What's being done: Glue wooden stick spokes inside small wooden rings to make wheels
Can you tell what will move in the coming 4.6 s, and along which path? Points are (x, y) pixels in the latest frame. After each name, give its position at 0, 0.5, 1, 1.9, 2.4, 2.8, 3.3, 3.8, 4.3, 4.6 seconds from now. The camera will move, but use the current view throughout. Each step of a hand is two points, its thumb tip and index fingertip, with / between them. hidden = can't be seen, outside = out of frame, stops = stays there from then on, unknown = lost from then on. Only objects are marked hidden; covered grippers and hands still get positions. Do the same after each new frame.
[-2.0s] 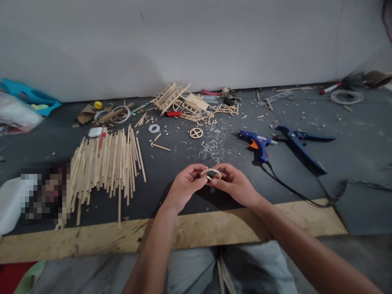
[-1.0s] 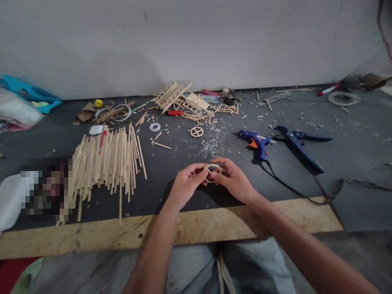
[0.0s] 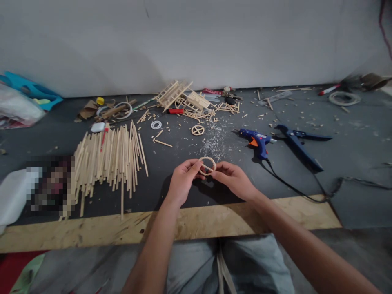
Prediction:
blue hot glue gun: (257, 140) (257, 140) (257, 140) (257, 140) (257, 140) (257, 140) (257, 140) (258, 139) (245, 151) (235, 154)
left hand: (202, 162)/(204, 165) (205, 166)/(206, 166) (205, 166)/(205, 160) (207, 168)/(208, 165) (210, 172)/(211, 168) (209, 172)/(210, 170) stops
right hand: (212, 174)/(211, 173) (214, 171)/(217, 174) (215, 171)/(219, 174) (217, 169)/(218, 170) (219, 168)/(220, 171) (218, 169)/(219, 171) (263, 145)/(263, 143) (257, 148)/(260, 146) (227, 163)/(229, 156) (220, 167)/(220, 161)

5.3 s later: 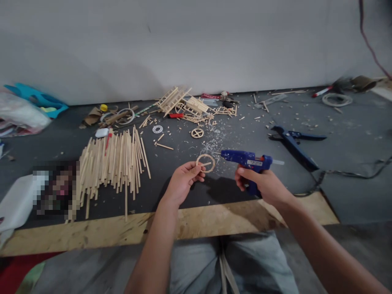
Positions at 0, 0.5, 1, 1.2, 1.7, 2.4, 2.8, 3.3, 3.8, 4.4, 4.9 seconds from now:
blue hot glue gun: (251, 163) (251, 169) (251, 169) (251, 169) (248, 171) (245, 144) stops
right hand: (235, 169)/(237, 172) (236, 178)/(244, 186) (237, 179)/(245, 188) stops

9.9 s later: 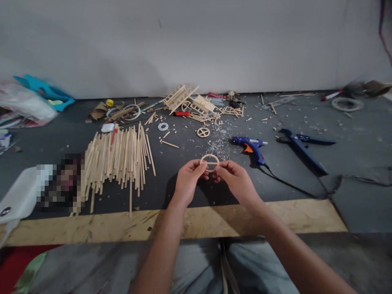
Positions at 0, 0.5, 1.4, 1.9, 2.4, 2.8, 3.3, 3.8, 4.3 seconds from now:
small wooden ring with one spoke: (209, 163) (210, 164) (209, 164) (209, 164) (209, 164) (209, 164) (214, 169) (214, 170) (216, 173)
left hand: (207, 164)/(207, 165) (207, 164)/(208, 164) (207, 164)/(208, 164) (207, 165)/(208, 164) (207, 164)/(207, 164) (206, 164)/(207, 164) (215, 171)/(215, 170) (217, 174)/(217, 171) (218, 177)/(220, 174)
right hand: (216, 168)/(216, 169) (216, 168)/(216, 171) (216, 169)/(215, 171) (216, 168)/(216, 172) (215, 169)/(215, 172) (222, 169)/(219, 166) (218, 168)/(214, 165) (220, 171)/(216, 170) (223, 174)/(220, 174)

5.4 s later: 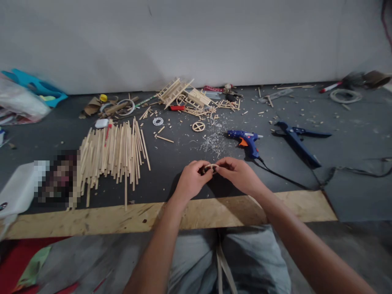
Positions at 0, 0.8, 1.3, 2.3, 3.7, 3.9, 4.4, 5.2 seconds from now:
small wooden ring with one spoke: (211, 167) (209, 164) (206, 161) (209, 156) (222, 141) (228, 138) (208, 161) (213, 164)
left hand: (211, 171)/(212, 169) (210, 168)/(208, 158) (207, 166)/(206, 158) (203, 160)/(205, 159) (203, 160)/(205, 161) (199, 158)/(201, 159) (194, 157)/(201, 156) (217, 166)/(217, 161)
right hand: (217, 169)/(214, 169) (216, 164)/(211, 163) (212, 162)/(208, 162) (218, 156)/(213, 153) (231, 139)/(226, 138) (237, 138)/(230, 138) (215, 158)/(211, 157) (220, 161)/(215, 157)

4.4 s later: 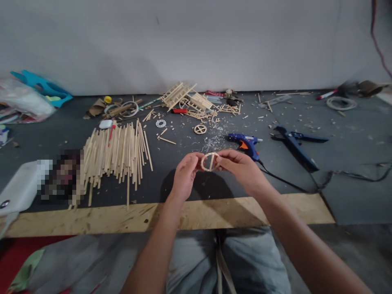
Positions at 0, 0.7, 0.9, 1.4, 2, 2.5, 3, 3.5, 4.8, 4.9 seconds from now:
small wooden ring with one spoke: (211, 162) (215, 165) (208, 162) (205, 160) (206, 161) (206, 161) (208, 161) (204, 155) stops
blue hot glue gun: (247, 142) (247, 142) (247, 142) (247, 142) (244, 147) (229, 152) (231, 153) (241, 159) (236, 164) (236, 164)
left hand: (197, 158)/(203, 157) (219, 166)/(219, 162) (212, 163)/(211, 160) (208, 161)/(207, 157) (209, 162)/(206, 156) (210, 163)/(208, 157) (202, 159)/(205, 159) (203, 160)/(202, 159) stops
right hand: (217, 159)/(213, 158) (223, 162)/(217, 158) (239, 152)/(236, 149) (247, 149)/(254, 142) (229, 154)/(230, 152) (214, 161)/(217, 159) (216, 160)/(218, 158) (225, 165)/(227, 168) (221, 169)/(227, 175) (221, 169)/(227, 174)

